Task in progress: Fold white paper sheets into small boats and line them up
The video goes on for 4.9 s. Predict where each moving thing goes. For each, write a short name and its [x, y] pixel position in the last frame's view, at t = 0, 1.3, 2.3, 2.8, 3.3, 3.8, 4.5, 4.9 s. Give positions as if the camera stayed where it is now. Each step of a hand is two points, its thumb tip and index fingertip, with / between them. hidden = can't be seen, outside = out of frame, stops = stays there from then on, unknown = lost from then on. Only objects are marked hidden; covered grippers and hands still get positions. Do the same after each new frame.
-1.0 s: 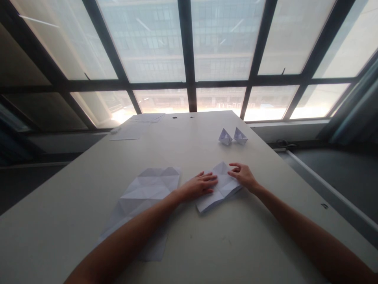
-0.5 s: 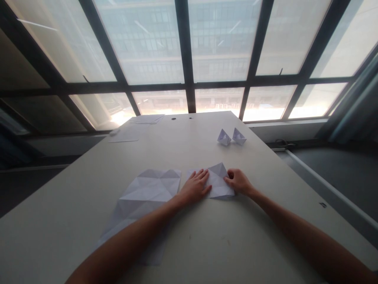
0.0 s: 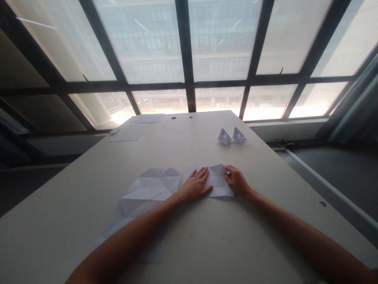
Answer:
left hand: [212, 188]/[210, 171] [213, 186]/[211, 170] [212, 185]/[217, 175] [209, 180]/[207, 169] [202, 175]/[201, 166] [201, 175]/[198, 161] [212, 185]/[218, 175] [214, 196]/[220, 178]
right hand: [225, 175]/[219, 170] [214, 185]/[209, 172] [216, 186]/[209, 174] [213, 193]/[206, 180] [214, 186]/[210, 177] [218, 183]/[213, 176] stops

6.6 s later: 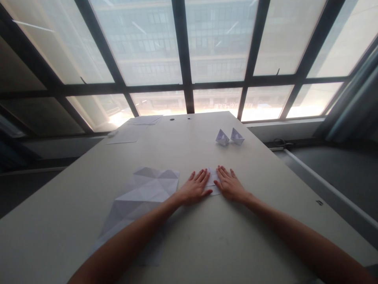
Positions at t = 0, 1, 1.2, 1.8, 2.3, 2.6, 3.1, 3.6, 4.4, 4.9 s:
white folded paper sheet: [213, 181] [212, 179] [212, 179] [212, 170] [213, 172] [211, 171] [212, 172] [211, 174] [213, 173] [213, 171]
left hand: [212, 191]/[211, 174] [211, 191]/[213, 174] [211, 192]/[214, 174] [201, 173]/[207, 170] [208, 186]/[211, 174] [213, 190]/[215, 174] [208, 187]/[206, 172] [202, 176]/[204, 172] [203, 181]/[206, 167] [203, 175]/[202, 173]
right hand: [215, 181]/[215, 170] [216, 189]/[212, 173] [216, 189]/[211, 174] [226, 173]/[218, 170] [219, 183]/[217, 171] [212, 187]/[211, 173] [219, 182]/[223, 170] [220, 177]/[220, 172] [221, 179]/[224, 175] [224, 173]/[226, 176]

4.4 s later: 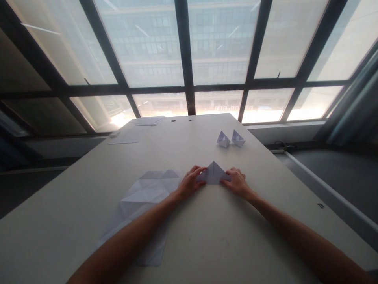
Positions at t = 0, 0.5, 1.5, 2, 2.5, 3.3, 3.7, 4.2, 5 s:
left hand: [204, 182]/[208, 168] [204, 176]/[203, 175] [204, 176]/[201, 176] [206, 176]/[207, 179] [202, 175]/[202, 173] [204, 177]/[206, 178] [201, 176]/[204, 173] stops
right hand: [222, 181]/[224, 177] [225, 175]/[227, 177] [226, 173]/[225, 176] [226, 173]/[226, 176] [225, 173]/[225, 176] [224, 174]/[224, 177] [227, 169]/[226, 174] [235, 170]/[232, 172] [230, 176]/[230, 178]

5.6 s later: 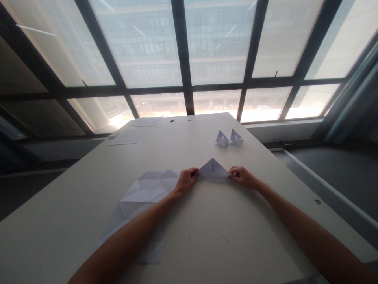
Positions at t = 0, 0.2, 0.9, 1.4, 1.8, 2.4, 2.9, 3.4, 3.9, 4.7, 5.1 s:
white folded paper sheet: [213, 169] [213, 169] [211, 165] [211, 166] [211, 171] [214, 177] [210, 184] [209, 183] [209, 182] [210, 179] [211, 178]
left hand: [199, 174]/[202, 172] [199, 174]/[202, 172] [200, 171]/[200, 169] [199, 172]/[200, 170] [199, 173]/[203, 172] [204, 187]/[215, 181] [210, 192]/[216, 179] [207, 185]/[214, 177] [206, 184]/[212, 175] [204, 181]/[209, 175] [200, 182]/[209, 176]
right hand: [230, 178]/[229, 179] [228, 173]/[229, 173] [228, 168]/[225, 162] [227, 166]/[227, 168] [227, 170]/[225, 171] [227, 173]/[227, 175] [216, 181]/[214, 172] [221, 176]/[219, 166] [213, 204]/[207, 205] [223, 176]/[221, 171] [223, 176]/[222, 175]

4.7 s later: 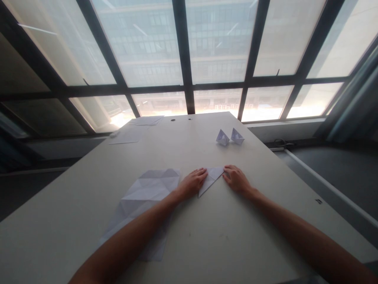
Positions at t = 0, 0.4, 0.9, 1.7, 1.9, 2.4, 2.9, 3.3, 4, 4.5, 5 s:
left hand: [205, 180]/[210, 174] [200, 181]/[210, 175] [211, 186]/[210, 174] [202, 179]/[208, 170] [203, 175]/[208, 167] [204, 176]/[207, 162] [206, 188]/[213, 173] [212, 198]/[214, 174] [211, 188]/[213, 173] [211, 189]/[214, 172] [211, 189]/[213, 180]
right hand: [224, 175]/[222, 170] [223, 176]/[223, 174] [219, 179]/[221, 176] [221, 179]/[220, 175] [220, 175]/[220, 165] [219, 178]/[214, 173] [218, 187]/[209, 175] [216, 186]/[209, 174] [217, 187]/[209, 174] [215, 188]/[209, 172] [222, 181]/[215, 171]

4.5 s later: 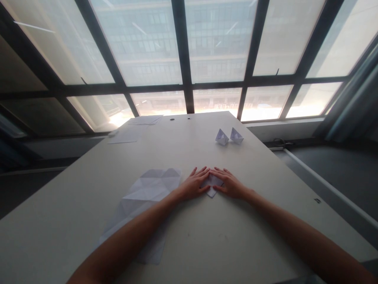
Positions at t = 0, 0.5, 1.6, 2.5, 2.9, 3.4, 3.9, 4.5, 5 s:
left hand: [210, 188]/[214, 171] [211, 188]/[213, 179] [204, 175]/[207, 175] [212, 190]/[212, 171] [212, 191]/[211, 170] [208, 177]/[211, 175] [200, 179]/[211, 172] [211, 187]/[213, 172] [208, 182]/[208, 170]
right hand: [214, 187]/[209, 172] [221, 180]/[215, 171] [221, 175]/[219, 177] [218, 182]/[215, 175] [217, 187]/[214, 173] [218, 176]/[215, 176] [220, 183]/[211, 174] [214, 185]/[208, 174] [215, 183]/[215, 171]

